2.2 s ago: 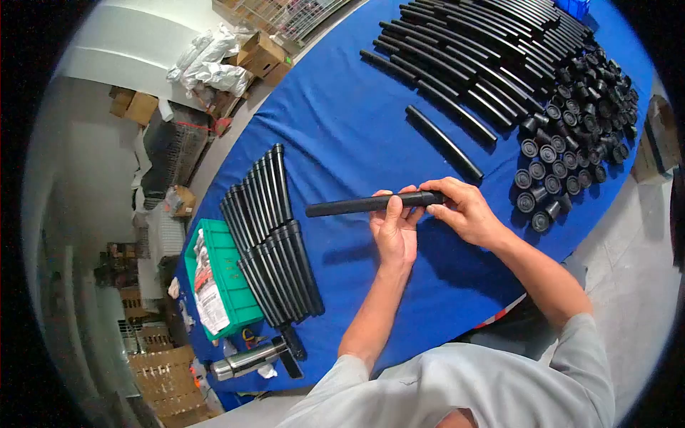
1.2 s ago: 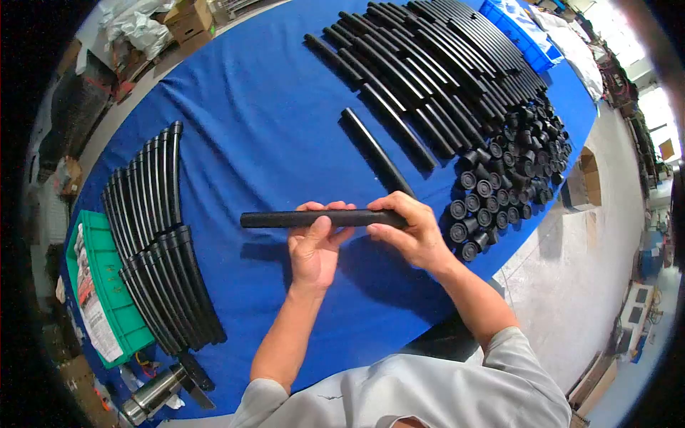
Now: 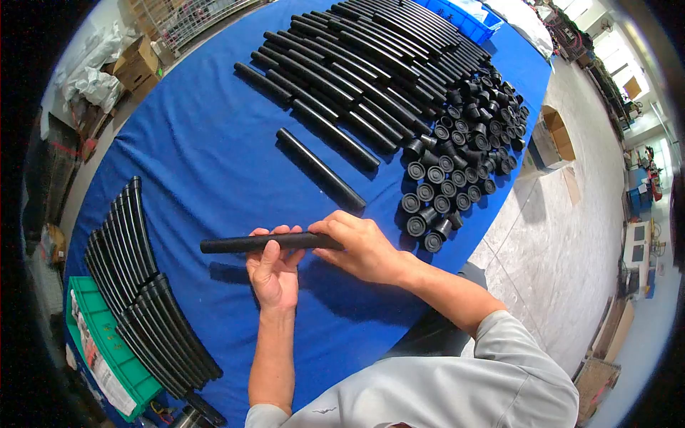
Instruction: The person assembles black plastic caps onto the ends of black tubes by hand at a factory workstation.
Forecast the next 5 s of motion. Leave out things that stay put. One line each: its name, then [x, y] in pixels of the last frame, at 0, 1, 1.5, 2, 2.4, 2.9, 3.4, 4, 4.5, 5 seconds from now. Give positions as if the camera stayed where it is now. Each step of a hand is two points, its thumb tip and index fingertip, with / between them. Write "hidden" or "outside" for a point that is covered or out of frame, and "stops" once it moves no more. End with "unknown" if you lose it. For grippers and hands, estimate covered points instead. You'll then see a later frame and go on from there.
left hand: [272, 245]/[264, 231] [269, 243]/[262, 228] [266, 244]/[265, 234] [264, 246]/[259, 224] [268, 242]/[263, 228] [258, 245]/[254, 229] [262, 245]/[258, 232] [255, 248]/[252, 229] [259, 248]/[258, 230] [261, 246]/[257, 228]

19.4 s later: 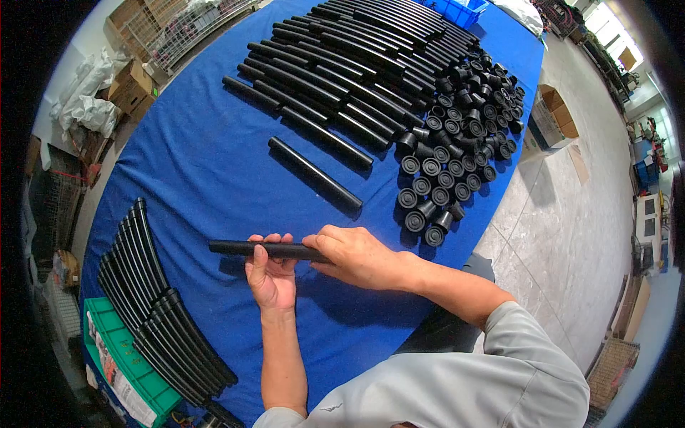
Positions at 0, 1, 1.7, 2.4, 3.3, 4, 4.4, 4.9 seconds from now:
black tube with end cap: [278, 250] [270, 250] [258, 258] [250, 308] [253, 310] [305, 282] [281, 305] [160, 281]
left hand: [256, 248]/[257, 237] [249, 249]/[250, 238] [253, 256]/[237, 237] [252, 305]/[239, 299] [257, 305]/[247, 293] [321, 312]/[302, 294] [265, 316]/[284, 302] [166, 285]/[163, 280]
right hand: [317, 269]/[309, 245] [315, 270]/[307, 246] [308, 301]/[309, 278] [311, 317]/[300, 305] [317, 357]/[321, 329] [302, 288]/[297, 280] [314, 318]/[293, 309] [312, 307]/[279, 293]

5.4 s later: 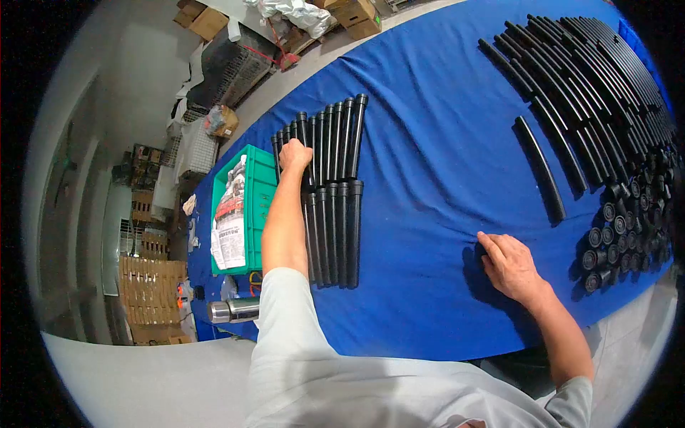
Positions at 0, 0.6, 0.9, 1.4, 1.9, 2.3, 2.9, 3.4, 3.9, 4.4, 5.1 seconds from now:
black tube with end cap: [302, 144] [304, 150] [321, 139] hidden hidden hidden hidden hidden hidden hidden hidden
plain black tube: [543, 167] [543, 167] [543, 167] [543, 167] [543, 167] [543, 167] [543, 167] [513, 162] [461, 277] [459, 293] [457, 285]
black plastic cap: [591, 260] [591, 260] [591, 260] [591, 260] [589, 263] [520, 241] hidden hidden hidden [551, 223] [551, 223]
left hand: [305, 150]/[298, 148] [311, 154]/[296, 148] [336, 133]/[318, 127] [578, 271]/[593, 248] [581, 271]/[592, 252] [519, 248]/[518, 225] [515, 176]/[534, 153] [526, 172]/[539, 157] [469, 296]/[479, 269] [449, 309]/[447, 282] [442, 312]/[445, 289]
right hand: [489, 260]/[481, 234] [487, 259]/[481, 235] [487, 269]/[483, 249] [466, 292]/[467, 283] [470, 300]/[468, 291] [478, 321]/[481, 314] [495, 275]/[492, 252] [500, 257]/[503, 250] [541, 238]/[547, 207] [474, 314]/[470, 290] [474, 302]/[469, 282]

